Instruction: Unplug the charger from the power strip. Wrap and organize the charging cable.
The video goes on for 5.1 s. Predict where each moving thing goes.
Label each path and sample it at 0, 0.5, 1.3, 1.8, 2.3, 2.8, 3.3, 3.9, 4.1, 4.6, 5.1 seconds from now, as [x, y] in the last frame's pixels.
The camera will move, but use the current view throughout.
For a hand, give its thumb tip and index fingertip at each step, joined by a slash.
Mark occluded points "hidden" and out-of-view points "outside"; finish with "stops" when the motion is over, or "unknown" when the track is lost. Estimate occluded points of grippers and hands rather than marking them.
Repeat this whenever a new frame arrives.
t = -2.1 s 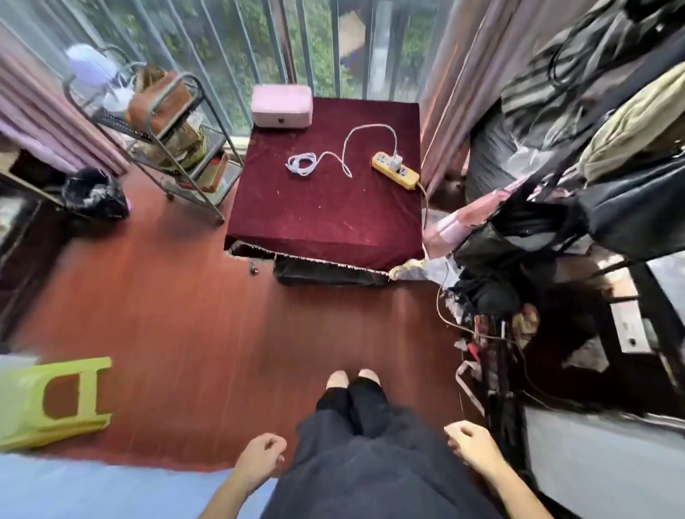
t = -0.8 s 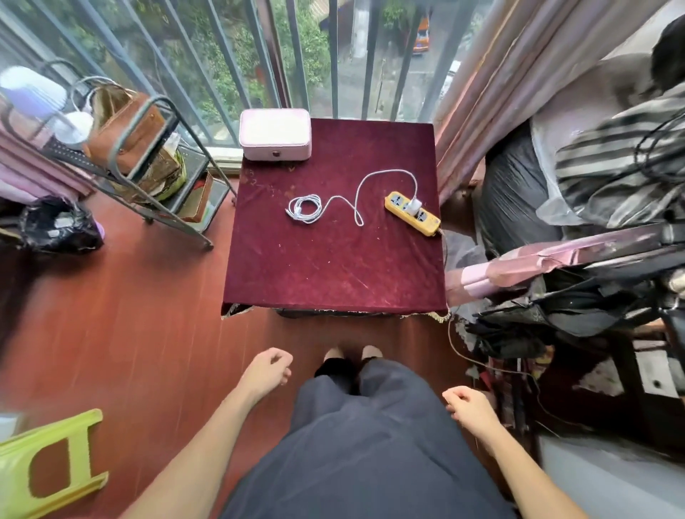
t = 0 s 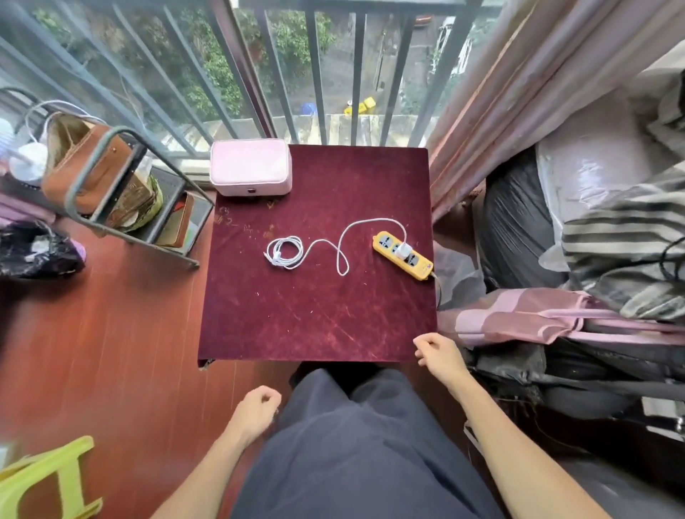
white charger plug: [404, 250] [404, 250] [395, 253] [404, 255] [401, 256] [400, 255] [399, 255] [398, 254] [399, 252] [359, 316] [322, 382]
white charging cable: [302, 250] [302, 250] [302, 250] [302, 250] [302, 250] [302, 250] [302, 250] [302, 250] [302, 250] [312, 249] [312, 274]
left hand: [275, 404]/[283, 409] [373, 279]/[376, 270] [387, 262]/[386, 242] [387, 263]/[387, 240] [395, 260]/[394, 241] [394, 260]/[389, 239] [395, 259]/[390, 239] [394, 259]/[390, 238] [394, 259]/[388, 236] [335, 312]/[357, 327] [320, 385]/[328, 362]
right hand: [418, 344]/[414, 350] [432, 250]/[423, 258] [384, 258]/[384, 239] [398, 267]/[407, 248] [392, 264]/[405, 244] [392, 262]/[408, 249] [394, 261]/[408, 249] [394, 261]/[408, 249] [393, 263]/[410, 252] [346, 332]/[354, 315] [338, 409]/[345, 361]

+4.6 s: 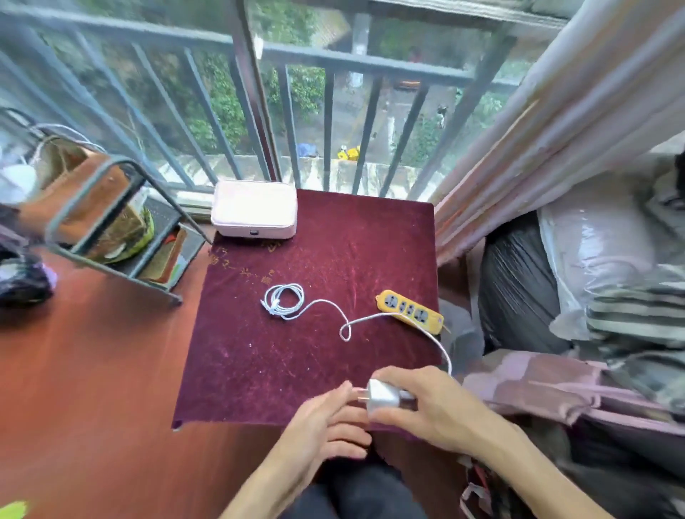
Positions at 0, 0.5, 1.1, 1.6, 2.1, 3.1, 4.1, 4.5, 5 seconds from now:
white charger plug: [382, 396] [353, 499] [332, 489] [331, 495] [272, 430] [247, 394] stops
white charging cable: [321, 305] [327, 343] [330, 349] [328, 355] [321, 346] [326, 330] [328, 387] [307, 398] [317, 410]
left hand: [355, 391]/[376, 407] [349, 505]/[354, 466] [332, 502]/[336, 461] [330, 509]/[340, 476] [285, 437]/[275, 419] [302, 356]/[323, 383] outside/[504, 516] [331, 391]/[413, 370] [343, 397]/[379, 346]
right hand: [367, 417]/[373, 392] outside/[380, 470] [349, 508]/[364, 513] [352, 514]/outside [379, 453]/[377, 461] [380, 423]/[374, 415] [346, 404]/[301, 424] [320, 447]/[298, 424] outside

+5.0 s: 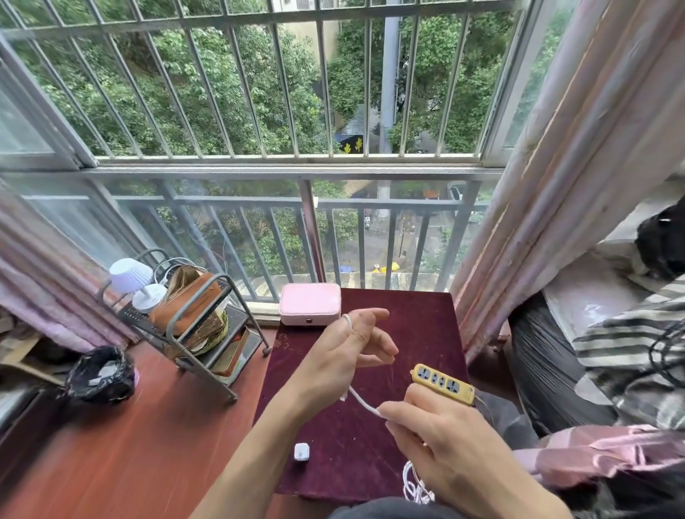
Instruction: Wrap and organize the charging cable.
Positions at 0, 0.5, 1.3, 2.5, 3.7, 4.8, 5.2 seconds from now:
white charging cable: [364, 403] [417, 418] [401, 471] [419, 401] [364, 358] [411, 433] [403, 419]
left hand: [372, 314]/[389, 318] [403, 324]/[457, 390] [386, 287]/[396, 322] [407, 327]/[398, 402] [375, 298]/[396, 297] [414, 349]/[412, 403] [403, 328]/[412, 379]
right hand: [387, 431]/[377, 425] [399, 367]/[407, 355] [386, 356]/[376, 383] [400, 365]/[408, 352] [382, 397]/[378, 391] [399, 359]/[392, 363] [388, 314]/[380, 327]

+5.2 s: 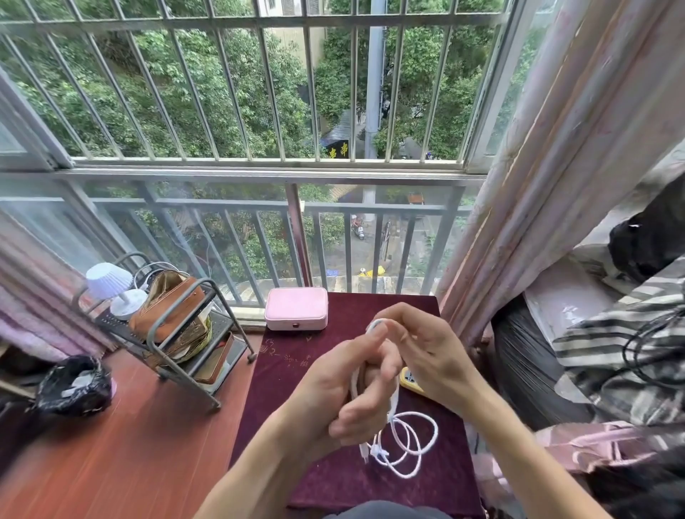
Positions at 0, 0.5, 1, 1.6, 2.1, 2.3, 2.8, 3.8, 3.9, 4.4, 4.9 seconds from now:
white charging cable: [394, 423] [368, 423] [404, 441] [412, 414] [358, 404] [356, 382] [401, 424] [349, 356] [346, 346] [398, 409] [371, 392]
left hand: [393, 332]/[402, 382] [397, 319]/[411, 326] [405, 343]/[398, 404] [387, 341]/[362, 396] [381, 348]/[411, 342] [377, 341]/[373, 310] [391, 353]/[401, 417] [371, 331]/[384, 327] [372, 338]/[381, 332] [392, 360]/[408, 428] [378, 359]/[411, 379]
right hand: [378, 318]/[370, 331] [360, 399]/[368, 426] [379, 406]/[395, 405] [379, 337]/[371, 339] [361, 362]/[344, 383] [346, 410]/[357, 436] [377, 410]/[394, 399] [358, 417]/[356, 428] [355, 415]/[350, 416] [393, 393]/[399, 386] [382, 343]/[364, 344]

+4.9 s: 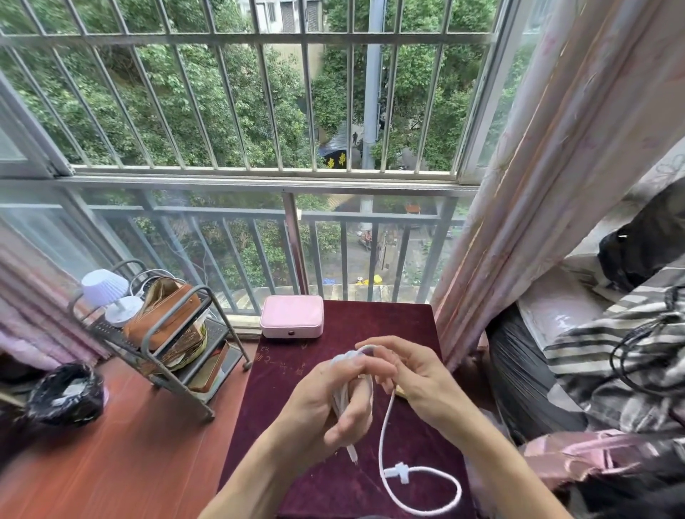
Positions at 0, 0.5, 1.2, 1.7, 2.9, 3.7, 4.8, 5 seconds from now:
white charging cable: [362, 396] [339, 374] [375, 402] [388, 394] [360, 364] [377, 368] [367, 363] [397, 364]
left hand: [368, 363]/[400, 383] [362, 347]/[361, 329] [381, 355]/[409, 426] [404, 378]/[421, 450] [377, 340]/[390, 338] [419, 379]/[412, 424] [410, 377]/[403, 366] [388, 381]/[395, 375]
right hand: [374, 348]/[356, 349] [349, 414]/[355, 442] [368, 415]/[388, 404] [387, 376]/[399, 379] [380, 419]/[366, 431] [389, 374]/[387, 391] [396, 373]/[394, 392] [416, 358]/[410, 374]

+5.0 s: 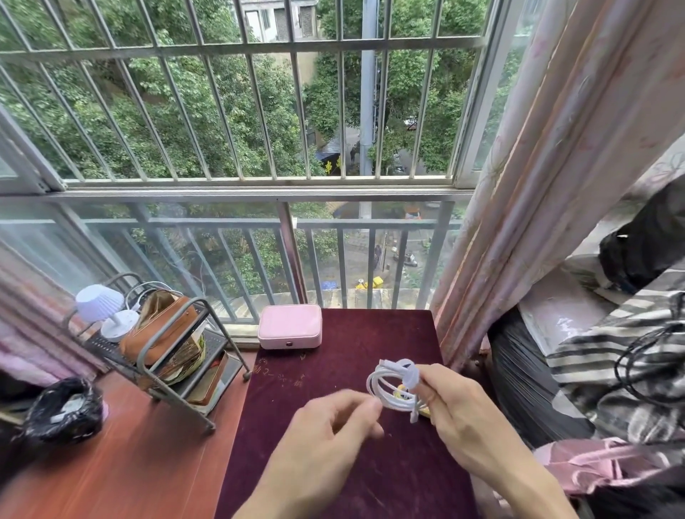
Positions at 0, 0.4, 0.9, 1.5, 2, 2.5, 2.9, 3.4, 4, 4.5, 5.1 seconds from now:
white charging cable: [393, 385] [389, 430] [381, 408] [379, 408] [373, 417] [384, 425] [376, 422] [388, 422] [370, 404] [376, 404] [383, 409]
left hand: [382, 409]/[390, 400] [390, 391]/[376, 442] [376, 392]/[375, 433] [357, 381]/[375, 421] [360, 393]/[359, 430] [372, 409]/[378, 442] [388, 409]/[375, 445] [399, 407]/[369, 429] [358, 349]/[376, 384] [361, 350]/[379, 388] [366, 350]/[382, 405]
right hand: [412, 379]/[407, 395] [401, 401]/[380, 406] [378, 404]/[376, 393] [431, 376]/[419, 363] [399, 361]/[402, 351] [374, 342]/[378, 341] [361, 372]/[359, 359] [367, 396]/[374, 393] [395, 348]/[379, 356] [379, 384]/[374, 353] [385, 401]/[374, 365]

